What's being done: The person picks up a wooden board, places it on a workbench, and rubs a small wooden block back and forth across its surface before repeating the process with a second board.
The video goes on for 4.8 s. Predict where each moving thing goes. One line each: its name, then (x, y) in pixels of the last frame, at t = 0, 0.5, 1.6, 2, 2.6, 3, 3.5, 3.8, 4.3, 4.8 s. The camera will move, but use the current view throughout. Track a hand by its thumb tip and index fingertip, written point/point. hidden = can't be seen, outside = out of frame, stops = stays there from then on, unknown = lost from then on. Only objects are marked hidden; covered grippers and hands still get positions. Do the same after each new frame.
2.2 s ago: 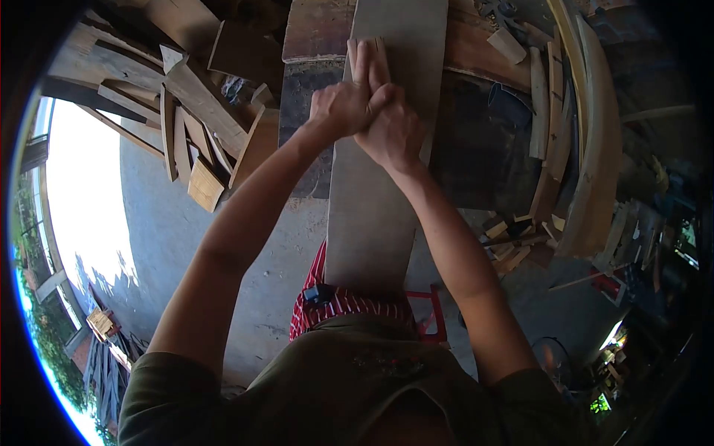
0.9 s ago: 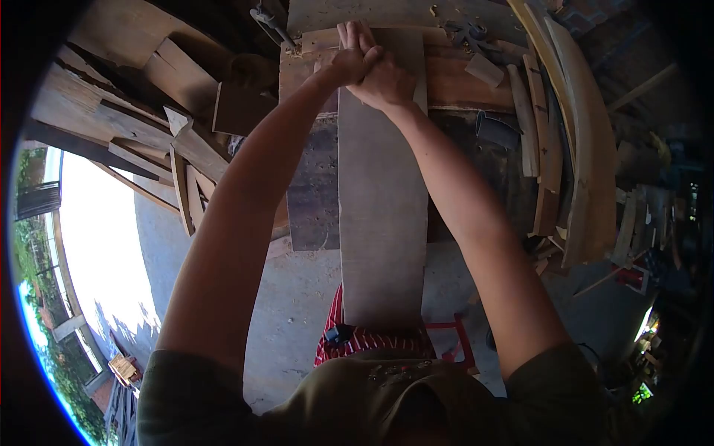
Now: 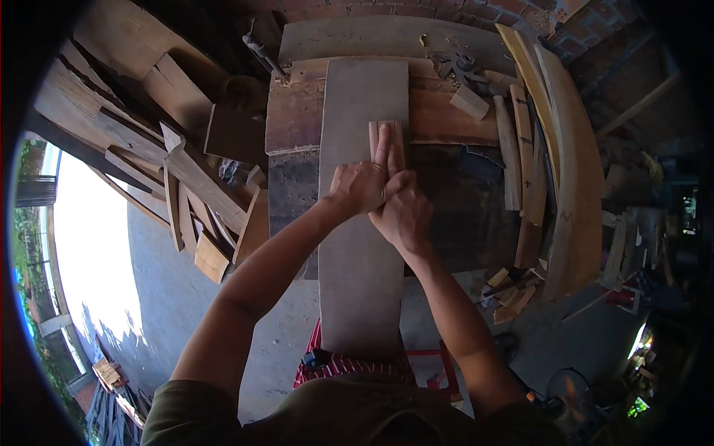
small wooden sanding block: (387, 154) (389, 63) (384, 66) (386, 132) (463, 231) stops
long grey-brown wooden board: (363, 190) (363, 190) (363, 190) (363, 190) (369, 217) (374, 212) (351, 308) (334, 353) (290, 364) (249, 389)
left hand: (409, 174)/(378, 124) (409, 66)/(385, 39) (403, 64)/(379, 35) (408, 151)/(376, 107) (333, 331)/(319, 307) (340, 320)/(349, 313) (305, 427)/(326, 403) outside/(296, 434) (220, 435)/(243, 427) (205, 442)/(223, 439)
right hand: (373, 194)/(397, 152) (366, 83)/(390, 51) (358, 81)/(380, 44) (369, 170)/(392, 130) (447, 265)/(476, 235) (389, 330)/(410, 305) outside/(373, 422) outside outside outside

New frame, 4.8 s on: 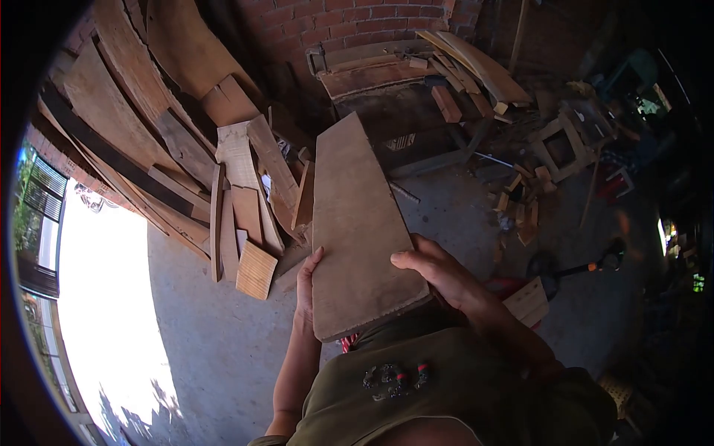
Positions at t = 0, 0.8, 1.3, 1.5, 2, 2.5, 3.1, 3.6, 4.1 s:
long grey-brown wooden board: (357, 223) (383, 272) (396, 223) (410, 215) (403, 203) (402, 198) (396, 198) (376, 180) (356, 174)
tapered orange-brown wooden board: (365, 193) (365, 193) (365, 193) (365, 193) (365, 193) (359, 191) (348, 213) (312, 238) (323, 206)
left hand: (322, 252)/(347, 247) (352, 266)/(368, 268) (382, 211)/(391, 215) (417, 214)/(416, 211) (374, 209)/(380, 217) (365, 177)/(365, 174) (342, 207)/(341, 209) (303, 229)/(301, 236) (312, 204)/(307, 211)
right hand: (397, 253)/(387, 248) (412, 255)/(418, 263) (420, 202)/(419, 209) (434, 190)/(432, 198) (404, 182)/(405, 193) (410, 179)/(415, 186) (399, 183)/(402, 191) (385, 154)/(382, 172) (378, 156)/(372, 160)

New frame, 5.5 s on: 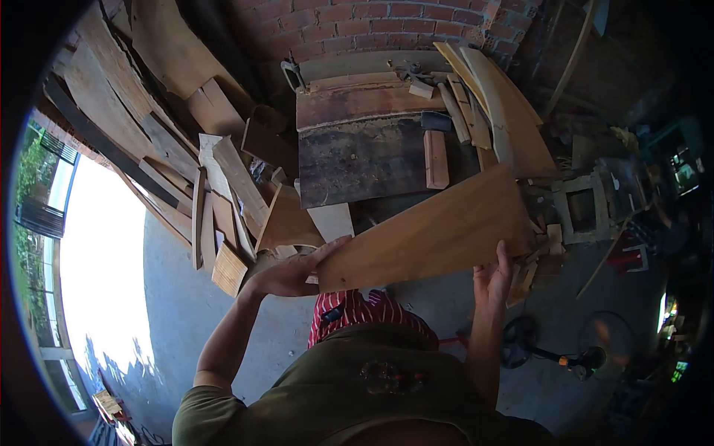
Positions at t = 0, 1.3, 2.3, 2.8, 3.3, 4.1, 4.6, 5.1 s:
long grey-brown wooden board: (332, 221) (332, 221) (332, 221) (331, 238) (294, 249) (232, 256) (222, 227) (230, 208)
tapered orange-brown wooden board: (430, 236) (359, 133) stops
left hand: (330, 289)/(348, 239) (345, 193)/(350, 196) (298, 208)/(296, 201) (324, 247)/(327, 243) (260, 256)/(272, 245) (207, 254)/(218, 247) (211, 223)/(211, 202) (282, 269)/(289, 262)
right hand: (503, 244)/(498, 233) (380, 202)/(379, 202) (400, 278)/(400, 275) (297, 204)/(300, 170) (300, 210)/(301, 168) (302, 209)/(304, 169) (303, 209)/(305, 168) (298, 201)/(304, 175)

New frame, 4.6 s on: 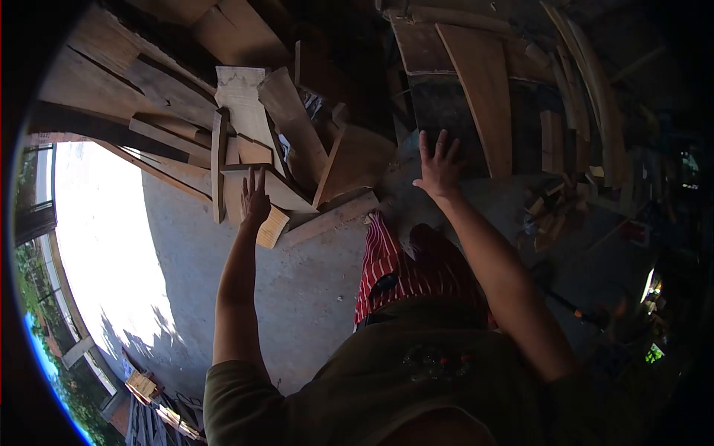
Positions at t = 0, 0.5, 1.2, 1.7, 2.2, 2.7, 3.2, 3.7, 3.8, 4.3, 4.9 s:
small wooden sanding block: (551, 142) (551, 142) (553, 137) (513, 146) (491, 83) (484, 51) (484, 80) (444, 17) (452, 24) (497, 112) (439, 23)
long grey-brown wooden board: (268, 187) (272, 159) stops
left hand: (265, 195)/(262, 167) (374, 243)/(377, 232) (442, 224)/(439, 214) (530, 157)/(515, 134) (490, 81)/(481, 56) (481, 47)/(464, 26) (487, 85)/(466, 57) (439, 4)/outside (444, 14)/outside (498, 117)/(480, 90) (431, 3)/outside
right hand: (418, 181)/(427, 131) (421, 176)/(430, 142) (547, 148)/(564, 132) (509, 172)/(522, 143) (492, 107)/(497, 70) (479, 67)/(490, 38) (488, 104)/(489, 68) (441, 14)/outside (449, 31)/(457, 4) (503, 144)/(507, 105) (436, 14)/outside

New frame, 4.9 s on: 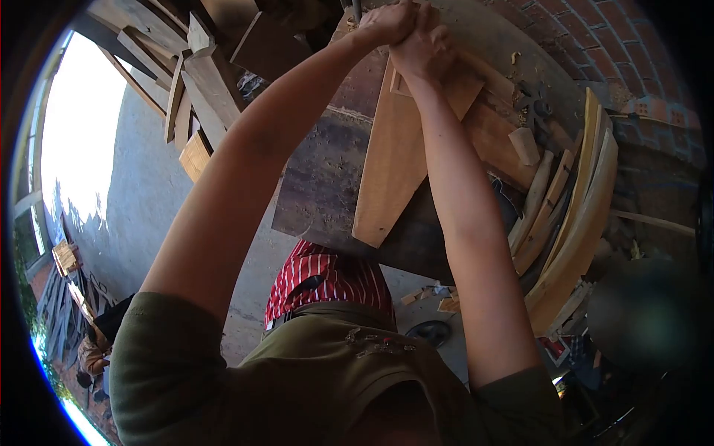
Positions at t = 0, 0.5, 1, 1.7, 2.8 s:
small wooden sanding block: (408, 47) (396, 207) (481, 67) (398, 192) (383, 204)
left hand: (411, 17)/outside (387, 223)/(373, 180) (488, 66)/(480, 34) (386, 211)/(373, 166) (371, 221)/(364, 177)
right hand: (398, 35)/(428, 7) (379, 226)/(405, 201) (460, 69)/(495, 52) (382, 214)/(410, 187) (369, 228)/(395, 199)

